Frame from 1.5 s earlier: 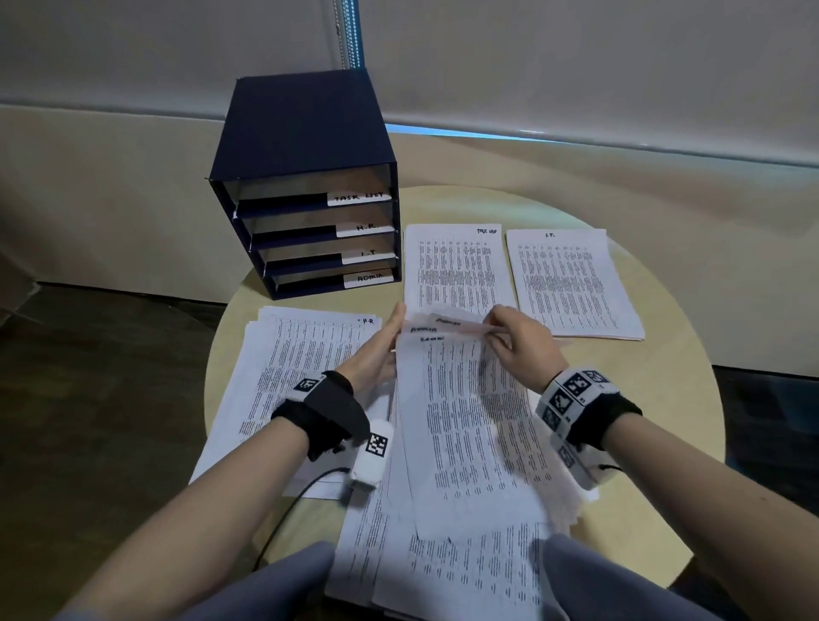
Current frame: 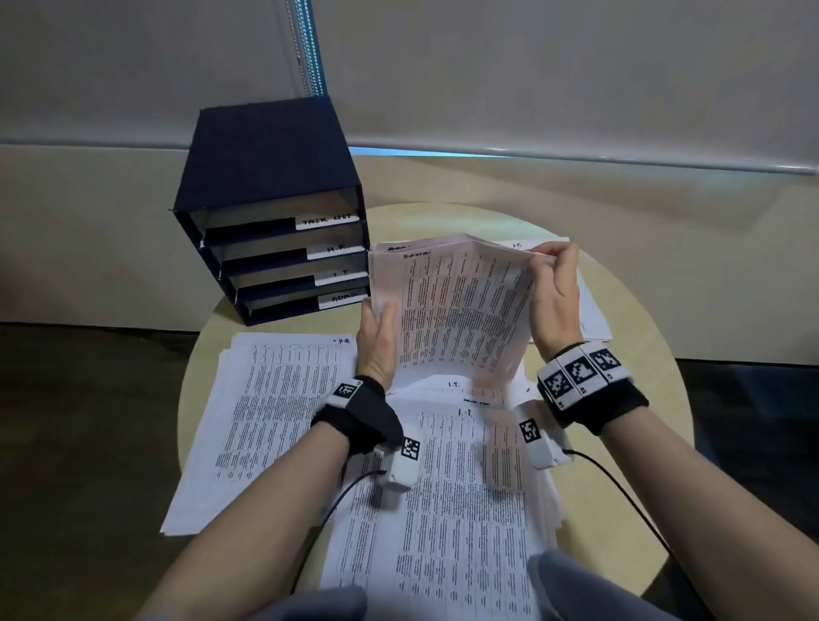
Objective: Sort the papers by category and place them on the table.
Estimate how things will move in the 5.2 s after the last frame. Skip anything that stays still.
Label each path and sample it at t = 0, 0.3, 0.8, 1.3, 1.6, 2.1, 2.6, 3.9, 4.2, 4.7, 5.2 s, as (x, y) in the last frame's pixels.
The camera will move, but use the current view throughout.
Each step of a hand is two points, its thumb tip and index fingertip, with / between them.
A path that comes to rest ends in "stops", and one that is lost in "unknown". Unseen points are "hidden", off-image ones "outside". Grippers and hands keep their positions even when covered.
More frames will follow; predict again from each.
bunch of printed sheets marked Admin: (454, 314) (456, 304) (462, 288) (615, 379) (605, 436) (617, 432) stops
left hand: (397, 292)/(375, 287) (406, 320)/(382, 316) (413, 313)/(388, 307) (440, 417)/(441, 403) (422, 427)/(425, 407) (429, 421)/(412, 419) (390, 425)/(387, 412) (385, 385)/(389, 383) (418, 397)/(411, 413) (407, 419)/(398, 418) (417, 420)/(428, 415)
right hand: (540, 258)/(535, 254) (513, 306)/(529, 285) (493, 324)/(494, 314) (689, 398)/(685, 390) (670, 451)/(678, 446) (494, 412)/(494, 413) (505, 402)/(506, 406) (503, 428)/(504, 427) (498, 427)/(490, 421) (496, 418)/(489, 407) (497, 427)/(491, 417)

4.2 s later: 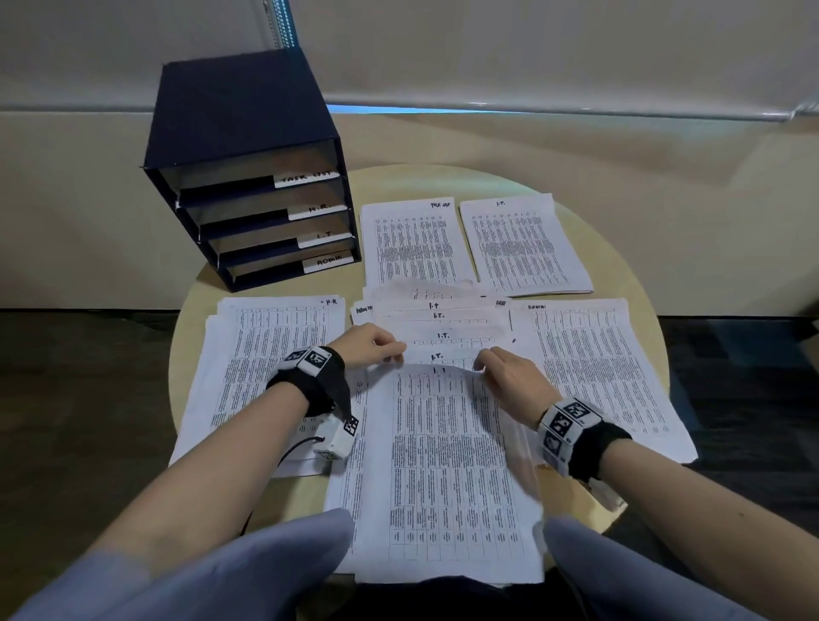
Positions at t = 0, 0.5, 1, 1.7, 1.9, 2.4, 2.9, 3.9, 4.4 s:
bunch of printed sheets marked I.T.: (448, 464) (447, 462) (445, 463) (447, 470) (447, 473) (449, 483) (454, 475) stops
left hand: (407, 349)/(401, 365) (397, 371)/(388, 370) (407, 371)/(417, 366) (413, 372)/(416, 358) (405, 363)/(402, 362) (428, 385)/(407, 384) (419, 351)/(423, 346) (417, 345)/(409, 352) (429, 358)/(431, 356)
right hand: (485, 373)/(477, 368) (483, 364)/(476, 355) (484, 373)/(478, 364) (472, 386)/(474, 387) (468, 384)/(473, 388) (477, 400)/(477, 395) (477, 380)/(474, 375) (473, 388)/(466, 386) (472, 388)/(469, 387)

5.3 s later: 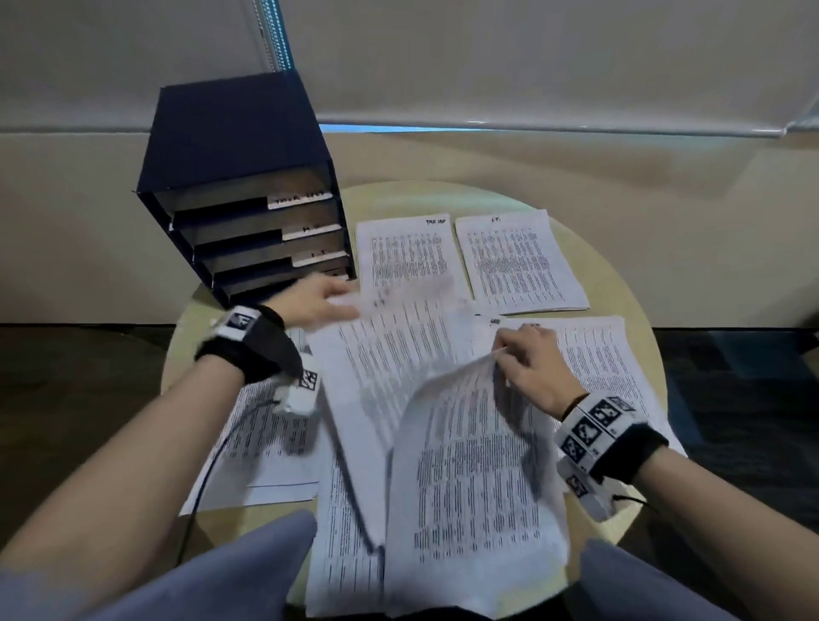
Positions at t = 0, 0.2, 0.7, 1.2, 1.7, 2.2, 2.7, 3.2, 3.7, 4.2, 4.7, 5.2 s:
bunch of printed sheets marked I.T.: (473, 480) (461, 484) (450, 488) (448, 486) (448, 485) (445, 474) (449, 477) (449, 482) (452, 481) (455, 492) stops
left hand: (358, 313)/(359, 307) (385, 365)/(372, 363) (380, 356)/(374, 355) (386, 367)/(387, 367) (388, 361)/(385, 365) (384, 356)/(380, 357) (387, 362)/(383, 359) (380, 369)/(379, 370) (375, 376)/(379, 369) (404, 348)/(406, 360) (389, 366)/(392, 329) (386, 364)/(397, 341)
right hand: (498, 353)/(503, 365) (474, 377)/(474, 380) (455, 385)/(455, 381) (446, 400)/(448, 392) (448, 381)/(449, 385) (454, 372)/(441, 365) (443, 377)/(448, 384) (446, 392)/(445, 387) (449, 385)/(448, 386) (463, 393)/(460, 395) (464, 394)/(455, 387) (460, 395)/(453, 391)

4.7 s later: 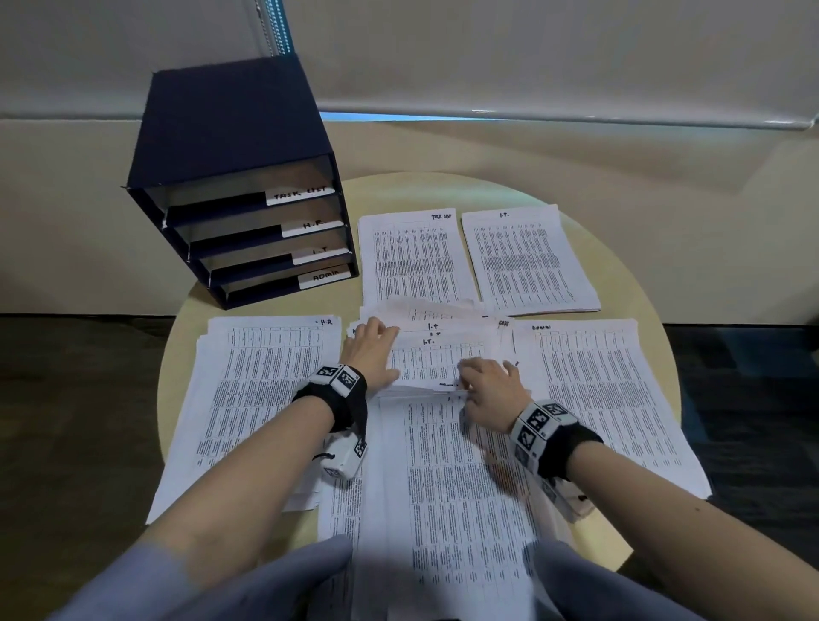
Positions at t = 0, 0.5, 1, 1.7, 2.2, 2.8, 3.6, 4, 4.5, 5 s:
bunch of printed sheets marked I.T.: (461, 502) (463, 500) (462, 498) (475, 531) (463, 502) (466, 489) (468, 487) (467, 490) (467, 487) (474, 486)
left hand: (393, 370)/(396, 330) (389, 367)/(401, 343) (398, 353)/(415, 353) (340, 281)/(339, 278) (383, 368)/(368, 370) (379, 365)/(386, 361) (387, 359)/(386, 361) (391, 365)/(384, 368) (394, 378)/(389, 378) (390, 380)/(398, 368)
right hand: (471, 401)/(462, 393) (466, 402)/(459, 397) (465, 395)/(461, 398) (516, 398)/(517, 405) (457, 393)/(458, 391) (451, 397)/(455, 391) (453, 381)/(452, 383) (452, 388)/(453, 392) (465, 390)/(449, 366) (463, 388)/(462, 382)

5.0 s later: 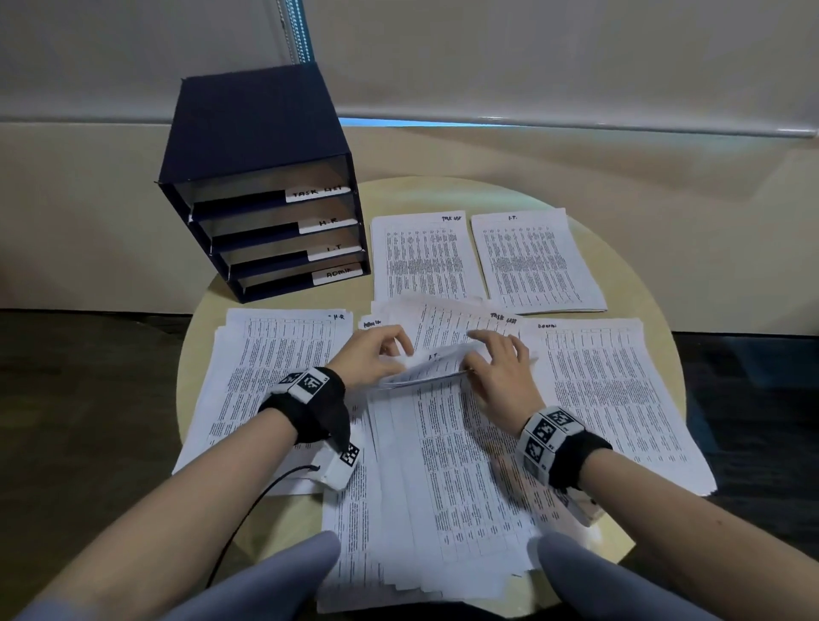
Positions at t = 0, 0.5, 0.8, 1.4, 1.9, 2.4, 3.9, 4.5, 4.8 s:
bunch of printed sheets marked I.T.: (480, 467) (468, 426) (462, 366) (434, 270) (420, 266) (510, 225) (528, 262) stops
bunch of printed sheets marked Task List: hidden (403, 480) (403, 480) (403, 480) (403, 480) (403, 480) (434, 461) stops
left hand: (400, 369)/(408, 358) (422, 348)/(392, 331) (404, 324)/(402, 305) (393, 280)/(352, 257) (384, 301)/(372, 293) (427, 302)/(432, 291) (381, 375)/(373, 374) (385, 367)/(377, 358) (390, 351)/(390, 358)
right hand: (470, 379)/(470, 373) (493, 341)/(494, 342) (515, 315)/(557, 279) (467, 281)/(479, 272) (463, 302)/(471, 289) (556, 282)/(556, 283) (489, 361)/(490, 355) (491, 359)/(500, 362) (500, 384)/(503, 385)

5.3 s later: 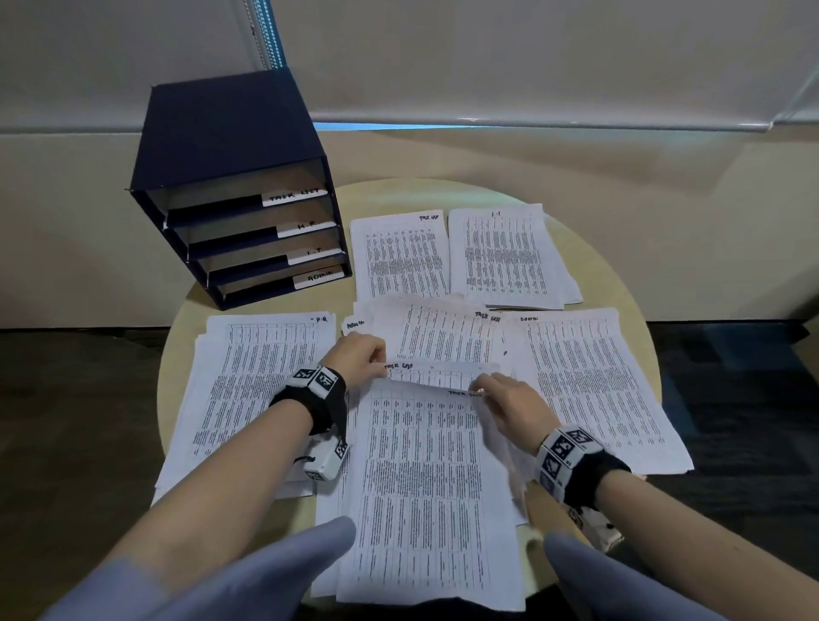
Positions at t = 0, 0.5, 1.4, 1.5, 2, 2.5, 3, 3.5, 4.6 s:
bunch of printed sheets marked Task List: (426, 487) (423, 491) (419, 481) (422, 480) (423, 494) (426, 491) (429, 497) (432, 498) (458, 475)
left hand: (385, 372)/(377, 369) (392, 386)/(394, 387) (380, 354)/(372, 364) (377, 356)/(372, 365) (399, 359)/(391, 376) (381, 370)/(380, 371) (389, 364)/(380, 385) (367, 380)/(362, 382) (392, 312)/(412, 289)
right hand: (479, 399)/(471, 393) (474, 400)/(477, 407) (474, 391)/(475, 391) (474, 393)/(476, 389) (475, 408)/(476, 415) (471, 396)/(474, 396) (479, 403)/(477, 412) (473, 404)/(465, 401) (503, 379)/(497, 380)

